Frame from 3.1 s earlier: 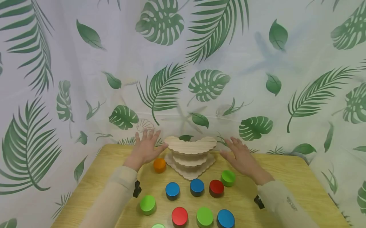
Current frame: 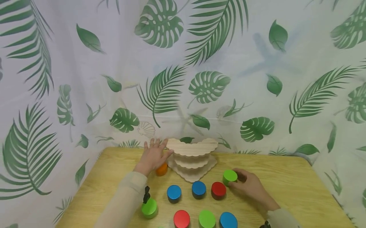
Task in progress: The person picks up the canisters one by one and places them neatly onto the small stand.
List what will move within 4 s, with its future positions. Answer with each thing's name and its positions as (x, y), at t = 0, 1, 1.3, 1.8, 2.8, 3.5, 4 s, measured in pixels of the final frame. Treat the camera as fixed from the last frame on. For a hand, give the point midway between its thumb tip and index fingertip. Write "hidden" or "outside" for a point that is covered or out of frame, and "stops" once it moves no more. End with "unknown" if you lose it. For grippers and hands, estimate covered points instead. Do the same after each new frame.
green canister: (230, 177) (216, 157) (214, 151) (206, 147) (191, 142) (184, 140) (179, 139)
right hand: (231, 171) (218, 153) (217, 148) (209, 145) (195, 140) (188, 138) (184, 139)

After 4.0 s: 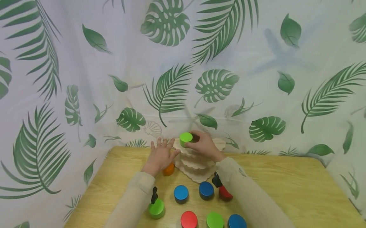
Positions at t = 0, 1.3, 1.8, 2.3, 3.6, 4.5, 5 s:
right hand: (190, 139) (187, 137) (187, 137) (187, 137) (224, 155) (230, 176) (230, 181)

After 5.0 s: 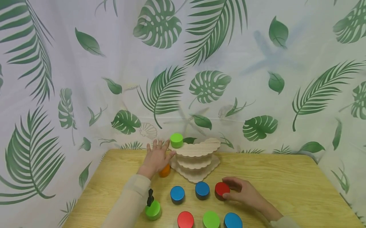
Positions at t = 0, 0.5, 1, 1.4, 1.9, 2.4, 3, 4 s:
red canister: (222, 191) (222, 191) (222, 191) (223, 189) (220, 177) (214, 166) (206, 153) (194, 145)
right hand: (225, 180) (225, 181) (224, 182) (225, 180) (222, 169) (216, 160) (210, 149) (199, 141)

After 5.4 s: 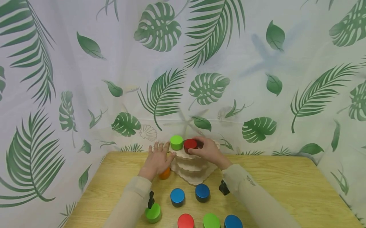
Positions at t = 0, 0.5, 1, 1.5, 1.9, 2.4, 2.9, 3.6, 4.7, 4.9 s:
blue canister: (202, 193) (202, 193) (202, 193) (202, 193) (202, 193) (202, 193) (202, 193) (202, 191) (206, 180) (208, 170)
right hand: (195, 143) (194, 142) (196, 141) (207, 151) (211, 165) (210, 176) (207, 180) (207, 183) (210, 173) (212, 166)

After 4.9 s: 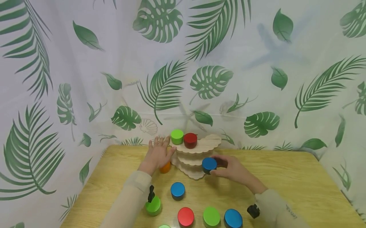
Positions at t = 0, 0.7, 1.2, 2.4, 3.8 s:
blue canister: (209, 165) (209, 150) (209, 146) (204, 142) (204, 141)
right hand: (213, 161) (213, 148) (212, 144) (209, 139) (222, 154)

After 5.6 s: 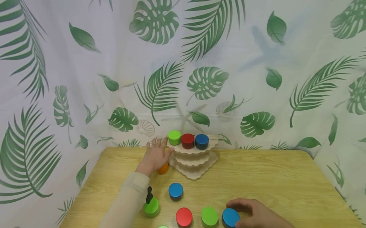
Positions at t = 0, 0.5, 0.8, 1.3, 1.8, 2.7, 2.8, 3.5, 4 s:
blue canister: (230, 218) (231, 218) (231, 218) (230, 208) (229, 175) (222, 148) (221, 146) (216, 140) (215, 138)
right hand: (232, 203) (232, 205) (232, 205) (231, 197) (230, 168) (224, 144) (223, 142) (218, 137) (218, 135)

